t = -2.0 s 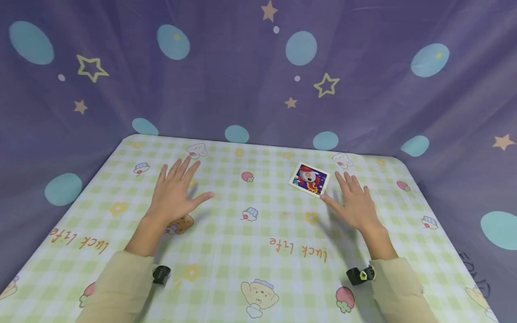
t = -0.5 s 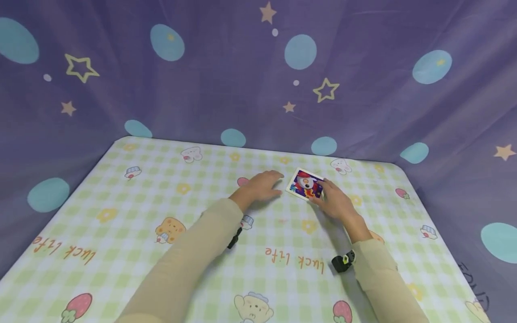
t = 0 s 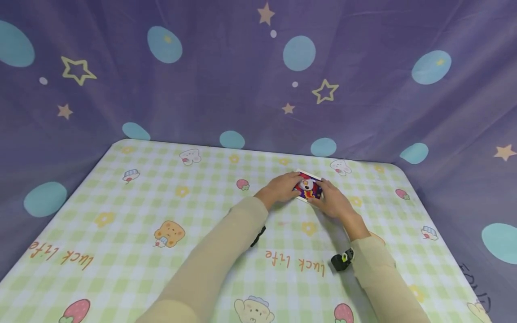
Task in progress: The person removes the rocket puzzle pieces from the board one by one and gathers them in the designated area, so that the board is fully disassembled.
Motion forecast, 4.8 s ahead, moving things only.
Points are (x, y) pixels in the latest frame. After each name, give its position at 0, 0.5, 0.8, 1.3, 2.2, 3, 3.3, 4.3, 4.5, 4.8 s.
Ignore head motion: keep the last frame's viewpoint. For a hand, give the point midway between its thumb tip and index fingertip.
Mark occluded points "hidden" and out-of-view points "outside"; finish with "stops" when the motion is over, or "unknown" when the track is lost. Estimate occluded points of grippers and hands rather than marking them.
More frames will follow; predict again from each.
wooden rocket puzzle board: (307, 187) (305, 187) (300, 192) (283, 203) (259, 227) (259, 231) stops
purple, white and red edge puzzle piece: (310, 179) (308, 180) (303, 183) (285, 193) (261, 216) stops
dark purple corner puzzle piece: (318, 182) (317, 183) (311, 186) (293, 195) (270, 214) (271, 217) stops
left hand: (296, 186) (294, 187) (287, 191) (269, 205) (246, 231) (247, 235) (246, 234) (246, 225) stops
right hand: (307, 190) (306, 192) (299, 196) (282, 207) (262, 232) (262, 236) (259, 239) (253, 239) stops

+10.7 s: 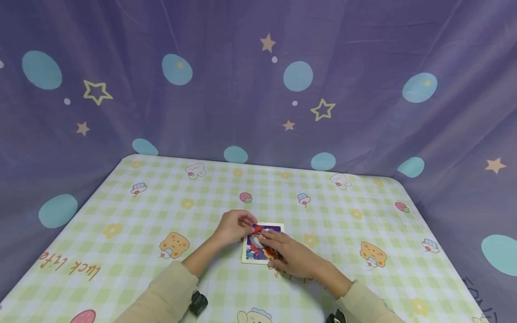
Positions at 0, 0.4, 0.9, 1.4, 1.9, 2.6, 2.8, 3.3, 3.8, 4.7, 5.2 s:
red and purple corner puzzle piece: (256, 229) (252, 228) (231, 227) (211, 226) (199, 223) (193, 227) stops
left hand: (249, 226) (243, 226) (223, 224) (204, 221) (191, 219) (186, 223) (185, 223) (185, 224) (185, 223) (232, 221) (247, 225)

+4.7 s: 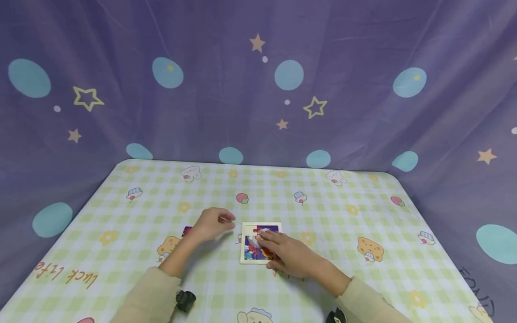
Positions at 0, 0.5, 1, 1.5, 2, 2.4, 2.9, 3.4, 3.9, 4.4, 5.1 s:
left hand: (228, 223) (244, 226) (250, 227) (253, 229) stops

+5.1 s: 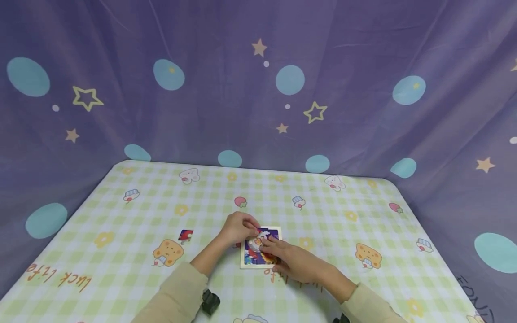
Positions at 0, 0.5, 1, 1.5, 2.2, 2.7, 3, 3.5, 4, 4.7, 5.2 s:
purple, white and red edge puzzle piece: (263, 233) (257, 225) (235, 232) (209, 234) (207, 235) stops
left hand: (253, 230) (246, 222) (223, 228) (200, 230) (197, 232) (196, 232) (199, 229) (228, 228) (254, 232) (265, 236) (264, 231)

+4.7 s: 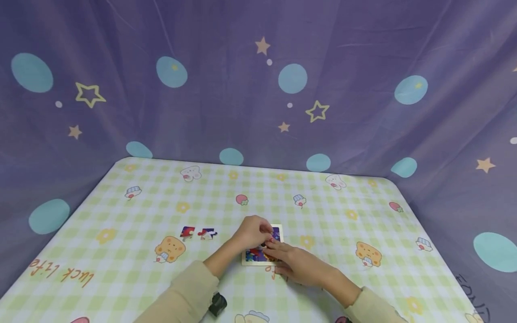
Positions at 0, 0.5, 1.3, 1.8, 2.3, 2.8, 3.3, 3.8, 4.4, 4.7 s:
dark purple corner puzzle piece: (275, 232) (275, 232) (278, 233) (277, 232) (272, 226) (248, 220) (231, 231) (230, 233) (229, 236) hidden
left hand: (266, 234) (265, 229) (270, 228) (269, 228) (262, 222) (240, 216) (224, 224) (222, 228) (229, 226) (239, 235)

